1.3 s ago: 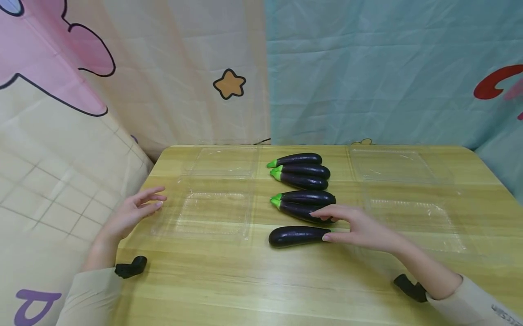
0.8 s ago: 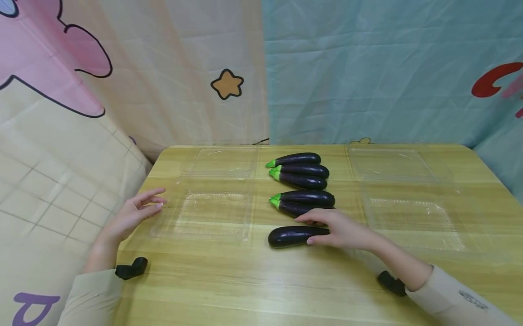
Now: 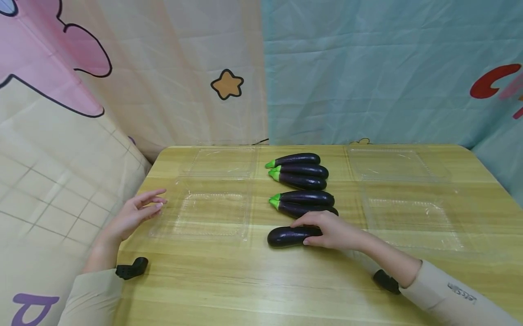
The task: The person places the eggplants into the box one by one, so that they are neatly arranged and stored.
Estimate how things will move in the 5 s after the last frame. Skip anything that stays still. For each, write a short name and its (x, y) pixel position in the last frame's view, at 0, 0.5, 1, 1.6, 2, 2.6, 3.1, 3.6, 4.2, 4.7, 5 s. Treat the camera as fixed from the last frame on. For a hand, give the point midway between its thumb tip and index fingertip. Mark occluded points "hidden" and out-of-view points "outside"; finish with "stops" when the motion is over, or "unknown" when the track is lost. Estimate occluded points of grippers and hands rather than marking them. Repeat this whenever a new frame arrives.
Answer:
purple eggplant with green stem: (300, 235) (299, 236) (297, 230) (292, 220) (286, 215) (267, 206) (250, 196) (232, 193) (221, 189) (213, 191) (211, 192)
right hand: (295, 236) (294, 238) (293, 232) (288, 223) (281, 217) (263, 207) (244, 197) (224, 192) (212, 188) (203, 191) (201, 191)

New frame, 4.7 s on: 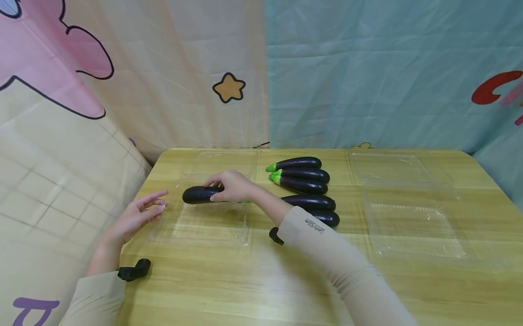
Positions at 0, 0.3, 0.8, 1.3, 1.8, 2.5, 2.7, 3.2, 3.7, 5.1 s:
purple eggplant with green stem: (321, 217) (321, 217) (321, 217) (321, 217) (321, 217) (321, 217) (321, 217) (321, 217) (321, 217) (301, 214)
right hand: (204, 194) (202, 194) (201, 197) (202, 200) (204, 201) (210, 199) (212, 200) (234, 203) (258, 211) (305, 217)

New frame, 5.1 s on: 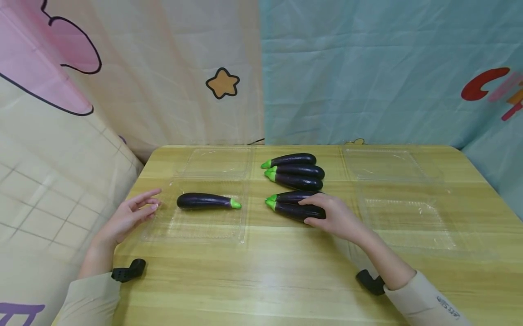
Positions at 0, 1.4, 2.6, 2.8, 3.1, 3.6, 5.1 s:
purple eggplant with green stem: (300, 211) (293, 219) (281, 213) (282, 210) (283, 206) (284, 205) (250, 205)
right hand: (301, 213) (299, 223) (287, 217) (288, 213) (288, 209) (290, 207) (254, 206)

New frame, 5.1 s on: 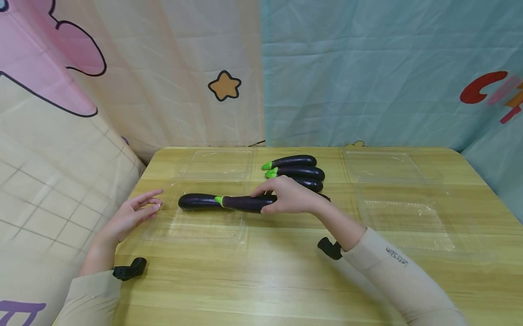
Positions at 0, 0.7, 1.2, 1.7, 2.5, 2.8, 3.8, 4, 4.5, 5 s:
purple eggplant with green stem: (251, 204) (226, 207) (215, 207) (211, 211) stops
right hand: (254, 206) (228, 207) (216, 208) (210, 213) (208, 214) (208, 215) (210, 211) (211, 210) (223, 208) (250, 207)

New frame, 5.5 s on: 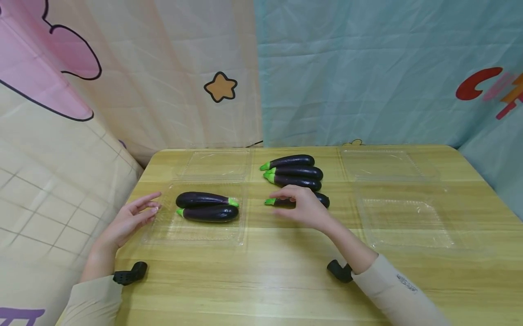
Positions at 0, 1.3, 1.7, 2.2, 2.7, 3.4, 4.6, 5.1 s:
right hand: (269, 207) (301, 197) (305, 197) (302, 202) (298, 207) (296, 207) (294, 204) (293, 202)

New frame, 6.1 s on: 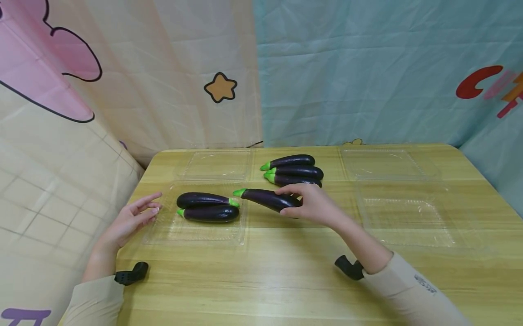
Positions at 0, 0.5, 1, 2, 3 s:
purple eggplant with green stem: (270, 199) (253, 201) (232, 208) (206, 218) (206, 229)
right hand: (276, 204) (259, 207) (240, 211) (208, 221) (206, 232)

